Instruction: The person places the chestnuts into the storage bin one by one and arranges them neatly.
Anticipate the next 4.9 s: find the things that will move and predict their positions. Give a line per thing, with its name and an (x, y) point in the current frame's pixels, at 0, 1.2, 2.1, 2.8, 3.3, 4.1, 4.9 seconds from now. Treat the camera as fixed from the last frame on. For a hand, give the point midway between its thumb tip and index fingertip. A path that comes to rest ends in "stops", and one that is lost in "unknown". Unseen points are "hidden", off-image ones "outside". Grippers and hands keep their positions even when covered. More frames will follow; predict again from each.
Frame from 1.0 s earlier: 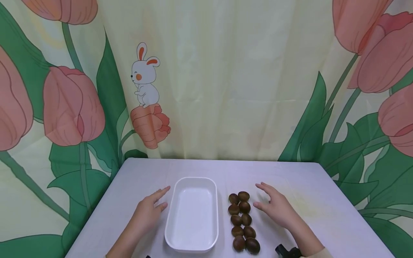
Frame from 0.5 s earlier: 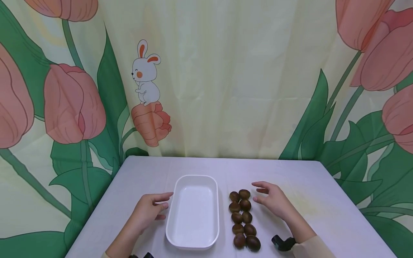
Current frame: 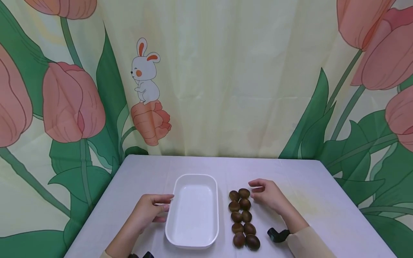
brown chestnut: (244, 193) (243, 193) (245, 190) (238, 184) (231, 182) (216, 180) (200, 180)
right hand: (252, 191) (246, 192) (247, 191) (241, 184) (233, 182) (218, 180) (202, 180)

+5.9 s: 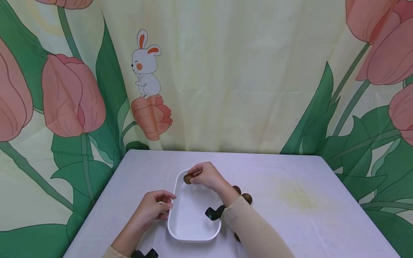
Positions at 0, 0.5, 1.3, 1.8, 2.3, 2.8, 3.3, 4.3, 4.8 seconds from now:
right hand: (190, 179) (188, 183) (189, 187) (189, 186) (189, 185) (189, 185) (191, 183) (198, 176) (208, 173)

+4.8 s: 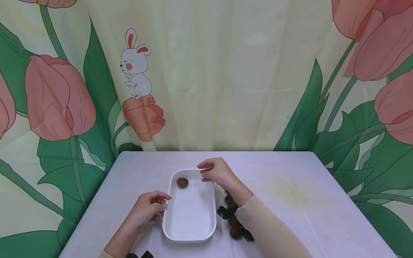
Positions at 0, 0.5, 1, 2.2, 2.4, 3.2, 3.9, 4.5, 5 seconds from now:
brown chestnut: (228, 191) (228, 191) (228, 191) (228, 191) (228, 191) (230, 188) (231, 186) (231, 184) (228, 182)
right hand: (201, 172) (215, 169) (227, 172) (233, 185) (233, 186) (232, 187) (232, 187) (233, 184) (230, 181)

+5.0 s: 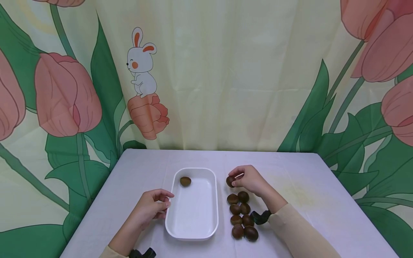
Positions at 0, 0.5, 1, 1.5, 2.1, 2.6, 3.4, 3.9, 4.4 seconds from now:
brown chestnut: (231, 181) (224, 178) (213, 174) (200, 174) (190, 179) (188, 185) (189, 192) (189, 192) (185, 191)
right hand: (233, 181) (225, 178) (214, 174) (201, 174) (190, 179) (189, 185) (190, 193) stops

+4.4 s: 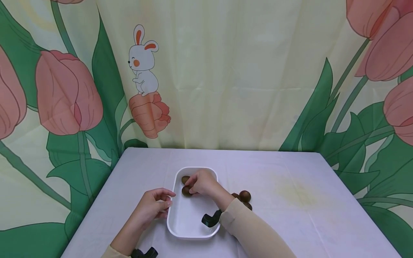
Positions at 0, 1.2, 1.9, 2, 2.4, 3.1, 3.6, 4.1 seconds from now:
right hand: (190, 191) (190, 184) (200, 181) (203, 180) (216, 178) (238, 184) (245, 189) (246, 195)

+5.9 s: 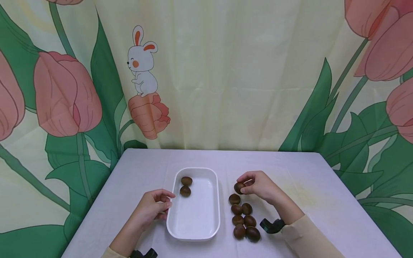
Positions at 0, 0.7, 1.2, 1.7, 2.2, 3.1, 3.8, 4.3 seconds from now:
brown chestnut: (239, 188) (229, 186) (216, 186) (204, 186) (194, 187) (190, 191) (188, 198) (189, 200)
right hand: (241, 188) (230, 185) (218, 185) (205, 186) (194, 187) (190, 192) (189, 199) (190, 201)

